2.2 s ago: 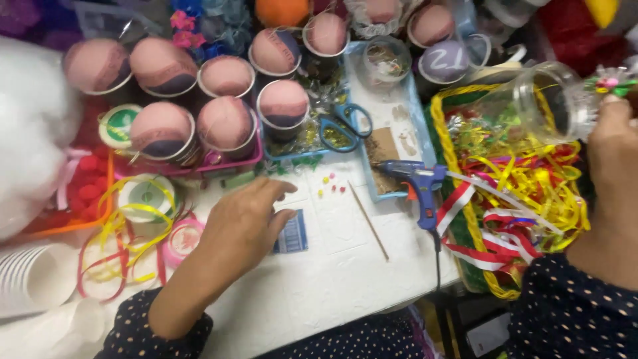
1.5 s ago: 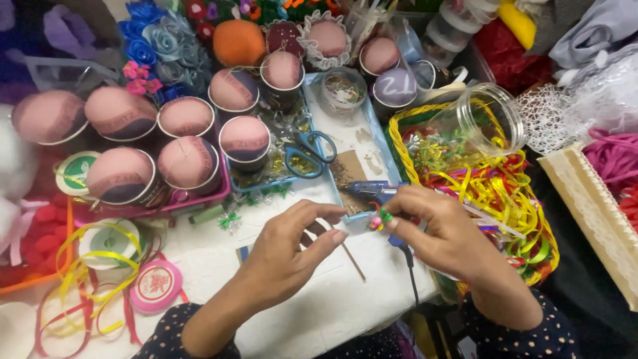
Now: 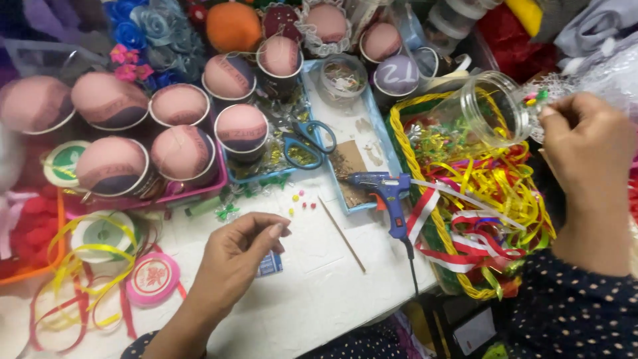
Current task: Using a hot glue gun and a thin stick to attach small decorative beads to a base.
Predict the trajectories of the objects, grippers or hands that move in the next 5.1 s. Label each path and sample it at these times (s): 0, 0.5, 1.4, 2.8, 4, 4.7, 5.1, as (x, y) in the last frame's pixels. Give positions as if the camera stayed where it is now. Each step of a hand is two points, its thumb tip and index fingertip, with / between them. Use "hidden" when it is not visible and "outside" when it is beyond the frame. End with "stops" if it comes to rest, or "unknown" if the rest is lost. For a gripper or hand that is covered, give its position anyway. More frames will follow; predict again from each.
green and silver tinsel bow: (227, 211) (227, 211) (226, 215) (268, 272) (265, 262) (271, 264) (271, 264)
small blue printed card: (269, 262) (269, 262) (269, 262) (256, 245) (264, 250) (278, 256) (278, 256)
left hand: (278, 229)/(287, 225) (201, 216)/(209, 206) (220, 221)/(215, 221) (254, 270)/(244, 236) (261, 273)/(244, 250) (278, 228)/(273, 214) (294, 213)/(289, 209)

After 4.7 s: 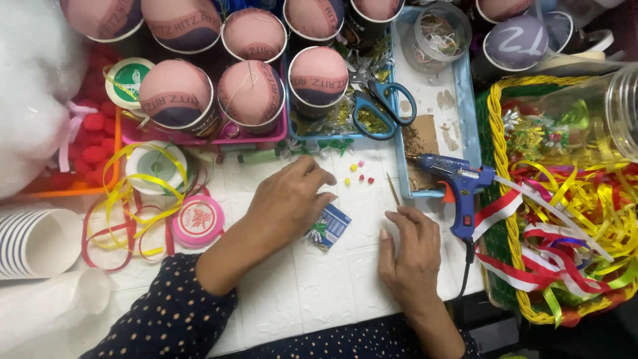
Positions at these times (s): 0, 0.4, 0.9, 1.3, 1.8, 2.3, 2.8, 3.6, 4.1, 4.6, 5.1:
blue hot glue gun: (460, 179) (460, 179) (460, 179) (460, 179) (458, 178) (467, 205) (414, 247) (393, 243) (399, 235) (448, 228) (426, 262)
yellow bead: (348, 182) (338, 183) (324, 184) (311, 186) (304, 199) (302, 201) (307, 209) (287, 198) (320, 190) (318, 201) (316, 212)
left hand: (333, 196)/(330, 180) (350, 183)/(345, 177) (295, 151)/(301, 150) (306, 184)/(311, 180) (298, 200)/(306, 189) (296, 201)/(306, 193) (301, 210)/(309, 202) (276, 196)/(282, 190) (302, 195)/(307, 180) (318, 186)/(318, 188) (311, 216)/(310, 208)
right hand: (387, 230)/(389, 215) (388, 237)/(388, 221) (385, 236)/(388, 217) (416, 241)/(423, 223) (454, 217)/(473, 195) (446, 240)/(491, 229) (412, 276)/(409, 262) (390, 272)/(392, 258) (393, 267)/(395, 252) (422, 267)/(421, 244) (448, 276)/(433, 251)

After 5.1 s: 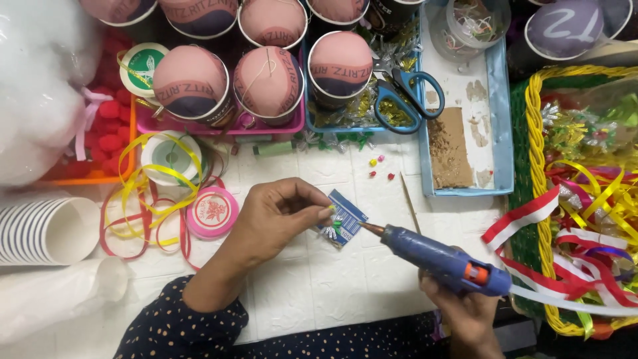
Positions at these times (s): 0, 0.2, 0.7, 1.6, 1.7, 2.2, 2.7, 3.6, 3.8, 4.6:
blue hot glue gun: (446, 262) (421, 257) (415, 253) (414, 249) (413, 249) (416, 246) (415, 245) (412, 244) (414, 244) (451, 234)
left hand: (328, 212)/(327, 204) (327, 212)/(331, 205) (325, 208)/(331, 205) (327, 208)/(331, 206) (326, 208)/(331, 205) (327, 210)/(332, 208) (328, 209)/(332, 207) (327, 208)/(332, 208) (327, 209)/(332, 207) (329, 225)/(329, 221)
right hand: (469, 279)/(454, 251) (408, 280)/(418, 260) (403, 274)/(406, 262) (404, 271)/(406, 260) (404, 270)/(405, 260) (406, 268)/(406, 262) (404, 268)/(404, 266) (403, 265)/(404, 262) (403, 266)/(404, 261) (432, 258)/(434, 246)

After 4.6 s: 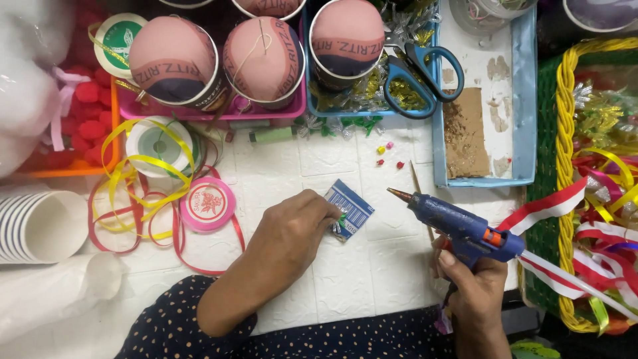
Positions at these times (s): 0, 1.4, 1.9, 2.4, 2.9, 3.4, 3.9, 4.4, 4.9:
blue hot glue gun: (465, 229) (463, 231) (465, 230) (467, 231) (474, 232) (488, 234) (488, 233) (453, 242) (430, 254)
red bead: (380, 163) (380, 163) (380, 163) (380, 163) (380, 163) (369, 173) (358, 185) (345, 198) (345, 201)
left hand: (333, 219)/(334, 214) (322, 219)/(331, 220) (327, 224)/(333, 212) (323, 222)/(316, 218) (320, 196)/(328, 183) (371, 159)/(362, 166) (376, 159)/(374, 161) (339, 191)/(343, 189) (341, 200)/(345, 196)
right hand: (442, 253)/(445, 240) (441, 256)/(445, 242) (442, 256)/(448, 238) (443, 257)/(447, 241) (452, 256)/(454, 241) (464, 256)/(472, 239) (464, 257)/(480, 233) (432, 261)/(437, 248) (416, 271)/(421, 258)

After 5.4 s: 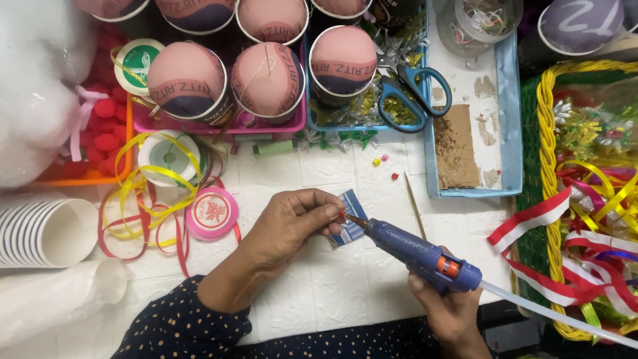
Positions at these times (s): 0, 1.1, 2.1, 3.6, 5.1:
blue hot glue gun: (424, 257) (425, 255) (424, 257) (472, 243) (476, 246)
left hand: (338, 210)/(343, 208) (340, 210)/(344, 209) (342, 212)/(346, 213) (339, 212)/(339, 212) (330, 211)/(330, 218)
right hand: (413, 275)/(415, 265) (417, 272)/(416, 274) (415, 274)/(414, 273) (453, 267)/(449, 253) (456, 268)/(457, 249)

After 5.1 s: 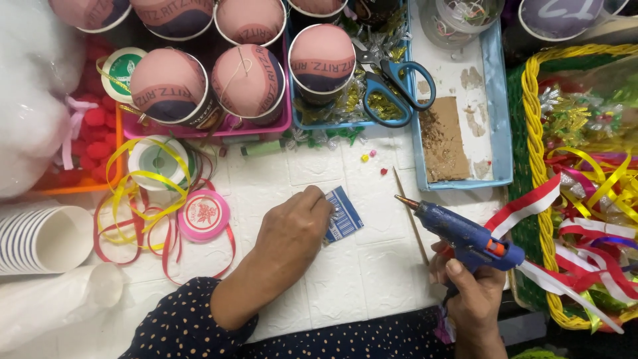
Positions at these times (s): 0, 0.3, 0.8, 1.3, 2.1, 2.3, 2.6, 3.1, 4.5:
blue hot glue gun: (469, 238) (468, 239) (468, 237) (467, 236) (470, 235) (474, 235) (484, 239) (482, 235) (456, 234)
pink bead: (373, 154) (373, 154) (373, 154) (373, 154) (373, 154) hidden hidden hidden (312, 185)
left hand: (322, 209)/(322, 215) (320, 209)/(322, 216) (327, 213)/(330, 203) (320, 221)/(310, 208) (324, 192)/(350, 177) (352, 163)/(364, 161) (363, 151)/(365, 164) (381, 163)/(376, 162) (309, 185)/(302, 186)
right hand: (449, 261)/(450, 242) (451, 262)/(450, 244) (449, 258)/(446, 249) (450, 258)/(448, 243) (452, 257)/(451, 240) (457, 257)/(456, 241) (466, 257)/(464, 245) (463, 256)/(463, 240) (438, 255)/(435, 243)

